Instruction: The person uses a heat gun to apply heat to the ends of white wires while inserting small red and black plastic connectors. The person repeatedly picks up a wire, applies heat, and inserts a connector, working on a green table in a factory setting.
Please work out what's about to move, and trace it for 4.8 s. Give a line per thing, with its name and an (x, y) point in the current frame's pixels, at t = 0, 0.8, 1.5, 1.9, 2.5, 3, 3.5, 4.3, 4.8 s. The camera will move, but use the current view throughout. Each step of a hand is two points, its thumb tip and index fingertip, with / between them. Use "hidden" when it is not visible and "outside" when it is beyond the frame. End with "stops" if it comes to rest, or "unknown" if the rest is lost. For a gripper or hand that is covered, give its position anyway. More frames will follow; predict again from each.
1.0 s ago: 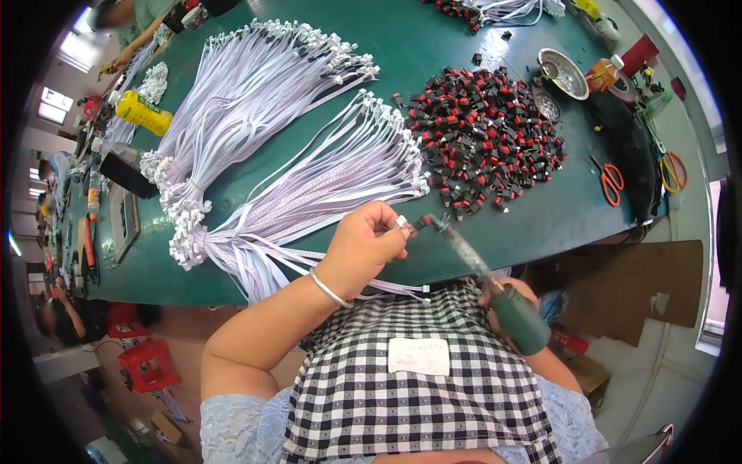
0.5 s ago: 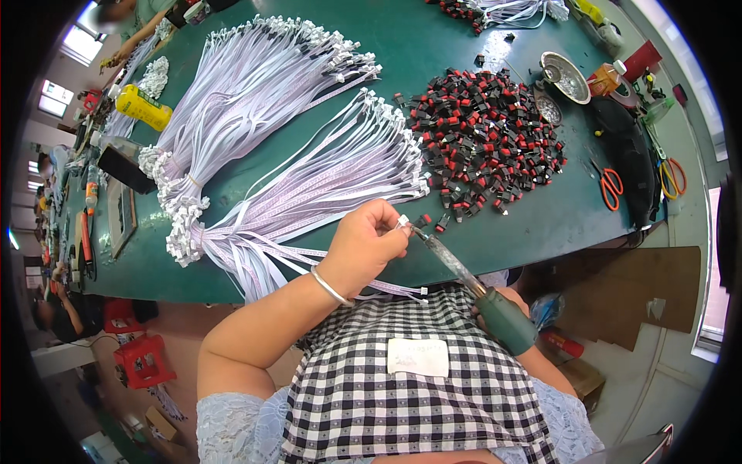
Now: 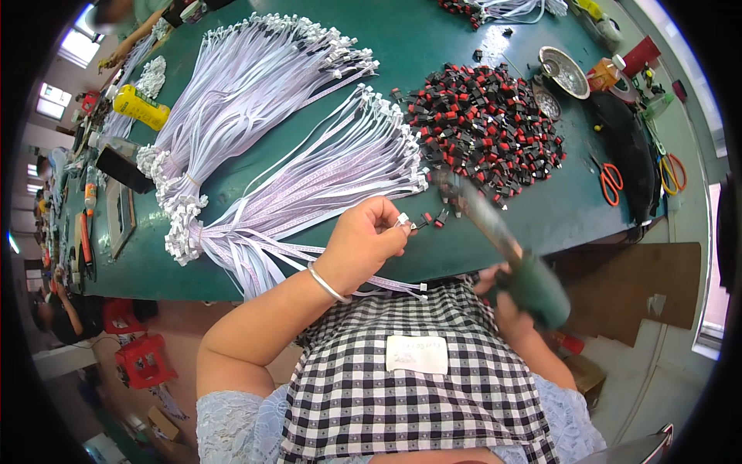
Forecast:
green soldering heat gun: (527, 278) (465, 221) (458, 221) (587, 229) (472, 208) (570, 203) (539, 194) (490, 204) (462, 232)
white ribbon wire with plug: (401, 220) (398, 249) (402, 253) (389, 258) (403, 297) (393, 284) (393, 284) (393, 284) hidden
red and black connector: (424, 219) (428, 253) (426, 256) (415, 263) (423, 296) (425, 292) (425, 292) (425, 292) hidden
white ribbon wire with plug: hidden hidden hidden hidden hidden (388, 172) (402, 219) (385, 251) (397, 255)
red and black connector: hidden hidden hidden hidden hidden (515, 231) (476, 245) (441, 250) (428, 260)
left hand: (409, 228)/(402, 227) (400, 262)/(396, 245) (400, 259)/(393, 250) (396, 262)/(387, 253) (395, 299)/(420, 285) (395, 177)/(387, 171) (386, 239)/(392, 215) (398, 267)/(400, 257) (402, 270)/(401, 261)
right hand: (490, 284)/(489, 261) (431, 259)/(433, 242) (425, 263)/(429, 246) (527, 233)/(526, 219) (508, 208)/(501, 191) (520, 235)/(542, 203) (485, 250)/(506, 201) (442, 257)/(449, 238) (425, 276)/(434, 238)

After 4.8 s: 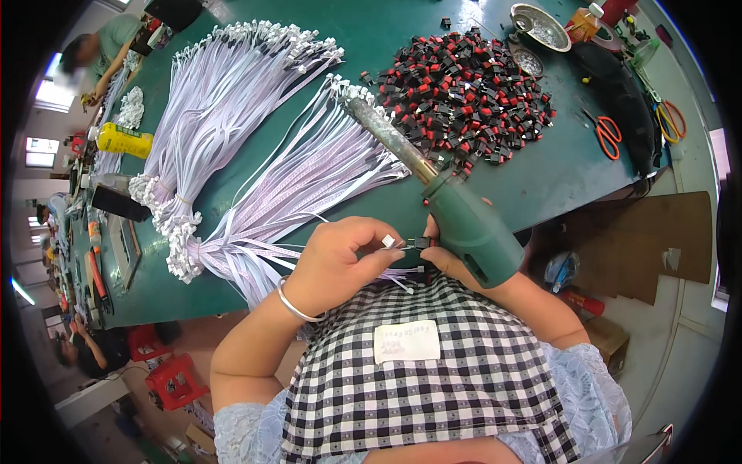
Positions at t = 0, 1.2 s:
green soldering heat gun: (454, 209) (482, 196)
red and black connector: (423, 242) (417, 227)
right hand: (422, 259)/(425, 219) (439, 239)/(436, 203)

